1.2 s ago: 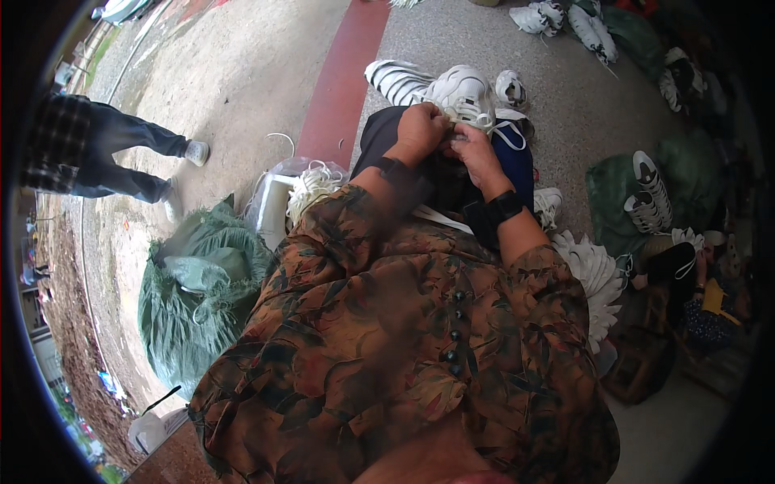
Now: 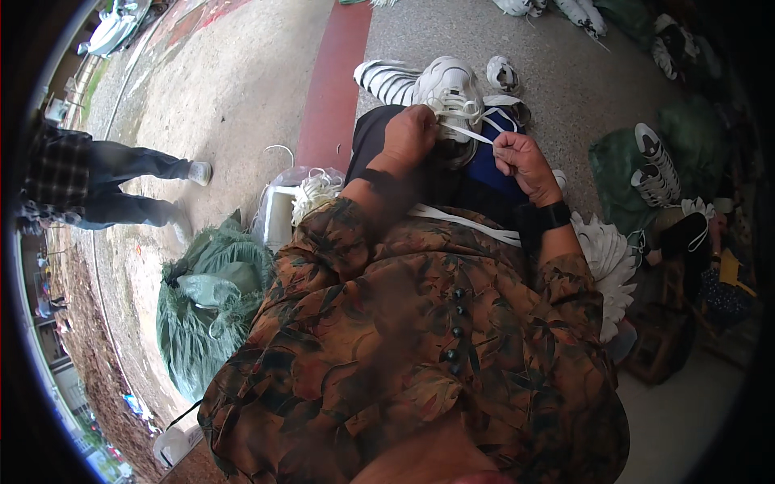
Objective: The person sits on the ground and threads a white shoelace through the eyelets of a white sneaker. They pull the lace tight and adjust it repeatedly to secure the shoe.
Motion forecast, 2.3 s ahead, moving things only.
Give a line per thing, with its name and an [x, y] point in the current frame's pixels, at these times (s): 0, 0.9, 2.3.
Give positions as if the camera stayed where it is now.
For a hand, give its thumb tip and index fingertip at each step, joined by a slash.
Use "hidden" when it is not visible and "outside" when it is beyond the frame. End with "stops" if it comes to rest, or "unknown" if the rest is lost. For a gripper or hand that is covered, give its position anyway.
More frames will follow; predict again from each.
white shoelace: [464, 126] [473, 115] [545, 85]
white sneaker upper: [453, 111] [456, 99] [521, 97]
left hand: [434, 126]/[432, 124] [459, 134]/[455, 134] [432, 147]/[429, 143]
right hand: [498, 151]/[499, 153] [469, 132]/[472, 133] [529, 121]/[532, 105]

